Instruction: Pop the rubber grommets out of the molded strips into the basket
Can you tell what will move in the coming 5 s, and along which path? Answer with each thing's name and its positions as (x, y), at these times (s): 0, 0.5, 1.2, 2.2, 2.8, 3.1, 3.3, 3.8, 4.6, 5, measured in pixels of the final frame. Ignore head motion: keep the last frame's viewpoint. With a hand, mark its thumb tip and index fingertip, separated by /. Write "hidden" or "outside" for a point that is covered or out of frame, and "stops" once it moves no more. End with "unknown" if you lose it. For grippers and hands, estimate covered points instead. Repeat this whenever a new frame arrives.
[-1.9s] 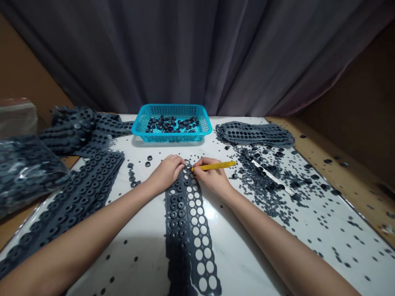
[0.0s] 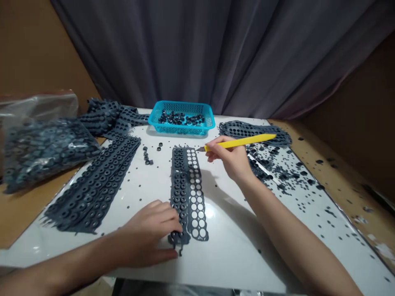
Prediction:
yellow craft knife: (239, 142) (229, 239) (226, 244) (224, 245) (226, 247) (234, 246) (233, 243) (227, 237) stops
black rubber grommet: hidden hidden hidden hidden hidden (168, 237) (166, 233) (165, 228) (161, 270) (166, 271)
left hand: (178, 240)/(182, 227) (176, 241)/(178, 237) (181, 242)/(184, 235) (184, 226)/(183, 228) (177, 219)/(179, 208) (170, 231)/(176, 236) (170, 221)/(175, 238) (161, 229)/(175, 213) (168, 288)/(172, 237) (173, 291)/(174, 236)
right hand: (208, 145)/(208, 147) (200, 240)/(199, 239) (200, 240)/(202, 250) (201, 239)/(206, 255) (201, 239)/(204, 254) (204, 237)/(205, 242) (204, 235)/(204, 238) (201, 233)/(201, 233) stops

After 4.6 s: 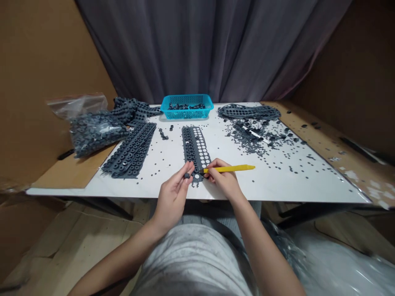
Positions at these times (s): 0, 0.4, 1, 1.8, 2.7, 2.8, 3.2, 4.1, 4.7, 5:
yellow craft knife: (228, 169) (228, 169) (227, 170) (222, 164) (222, 167) (221, 166) (223, 167) (225, 169) (220, 162) (219, 153)
left hand: (192, 178)/(191, 162) (195, 179)/(192, 163) (167, 135)/(169, 129) (196, 169)/(198, 173) (193, 171)/(196, 173) (194, 172)/(195, 174) (197, 169)/(195, 172) (191, 151)/(192, 148) (190, 156)/(197, 163) (187, 157)/(195, 162)
right hand: (209, 170)/(209, 171) (209, 170)/(209, 171) (209, 170)/(209, 170) (208, 168)/(210, 172) (208, 169)/(211, 173) (208, 169)/(211, 173) (209, 169)/(211, 174) (209, 169)/(210, 172) (207, 165)/(208, 168) (205, 162)/(207, 165)

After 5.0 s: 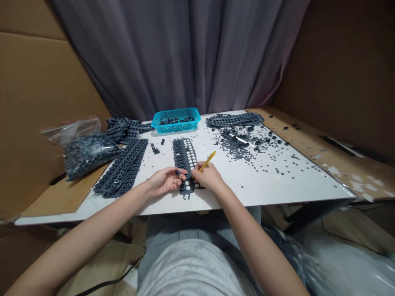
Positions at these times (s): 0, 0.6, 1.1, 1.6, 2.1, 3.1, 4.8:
left hand: (177, 168)/(185, 173) (186, 178)/(185, 181) (181, 162)/(182, 165) (182, 162)/(183, 166) (186, 171)/(184, 172) (180, 163)/(179, 166) (162, 108)/(164, 109)

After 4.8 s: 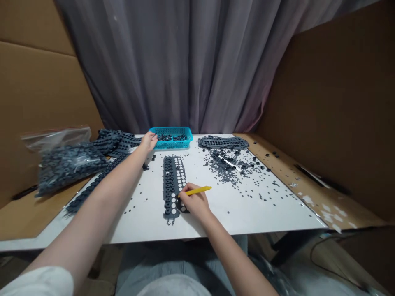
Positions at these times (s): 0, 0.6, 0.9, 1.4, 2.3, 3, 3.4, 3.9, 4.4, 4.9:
yellow craft knife: (195, 192) (194, 175) (193, 176) (189, 176) (191, 175) (198, 181) (192, 186) (206, 172) (193, 173) (186, 172)
left hand: (157, 127)/(159, 127) (169, 191)/(171, 189) (171, 191)/(173, 188) (171, 193)/(174, 194) (172, 177)/(170, 178) (169, 174)/(172, 182) (176, 173)/(179, 182) (173, 184)/(173, 183) (173, 189)/(175, 184) (173, 189)/(173, 186)
right hand: (183, 194)/(184, 197) (182, 180)/(182, 184) (182, 180)/(182, 185) (181, 180)/(184, 185) (181, 180)/(183, 187) (182, 172)/(177, 172) (175, 181)/(181, 179) (198, 163)/(195, 162) (184, 172)/(179, 180) (179, 173)/(176, 181)

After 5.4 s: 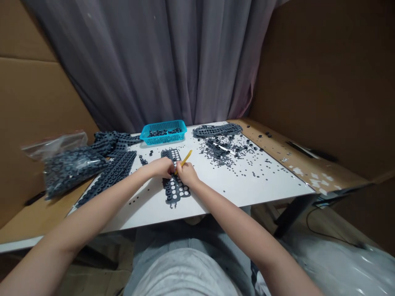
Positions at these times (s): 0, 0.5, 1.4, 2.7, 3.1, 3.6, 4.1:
black rubber grommet: hidden hidden hidden hidden (167, 169) (170, 172) (153, 164)
left hand: (169, 177)/(172, 177) (170, 177)/(173, 176) (170, 177)/(173, 178) (166, 165)/(167, 164) (166, 166)/(171, 170) (168, 170)/(171, 171) (163, 161)/(161, 163)

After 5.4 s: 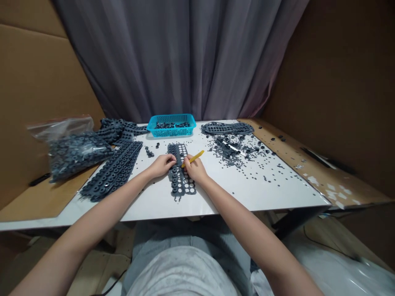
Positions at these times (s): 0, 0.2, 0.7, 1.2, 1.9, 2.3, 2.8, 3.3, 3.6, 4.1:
yellow craft knife: (193, 159) (194, 159) (198, 152) (200, 157) (187, 162) (207, 151) (200, 155) (195, 156) (193, 156) (196, 156)
left hand: (177, 163)/(177, 163) (176, 158)/(174, 158) (172, 153)/(175, 156) (171, 154)/(175, 157) (173, 155)/(178, 160) (180, 175)/(184, 173) (186, 188)/(186, 192) (175, 163)/(178, 163) stops
right hand: (185, 158)/(185, 165) (185, 158)/(185, 165) (185, 148)/(184, 151) (187, 151)/(183, 151) (177, 160)/(184, 158) (202, 144)/(209, 144) (188, 157)/(183, 160) (186, 159)/(180, 162) (184, 159)/(181, 163) (186, 158)/(185, 160)

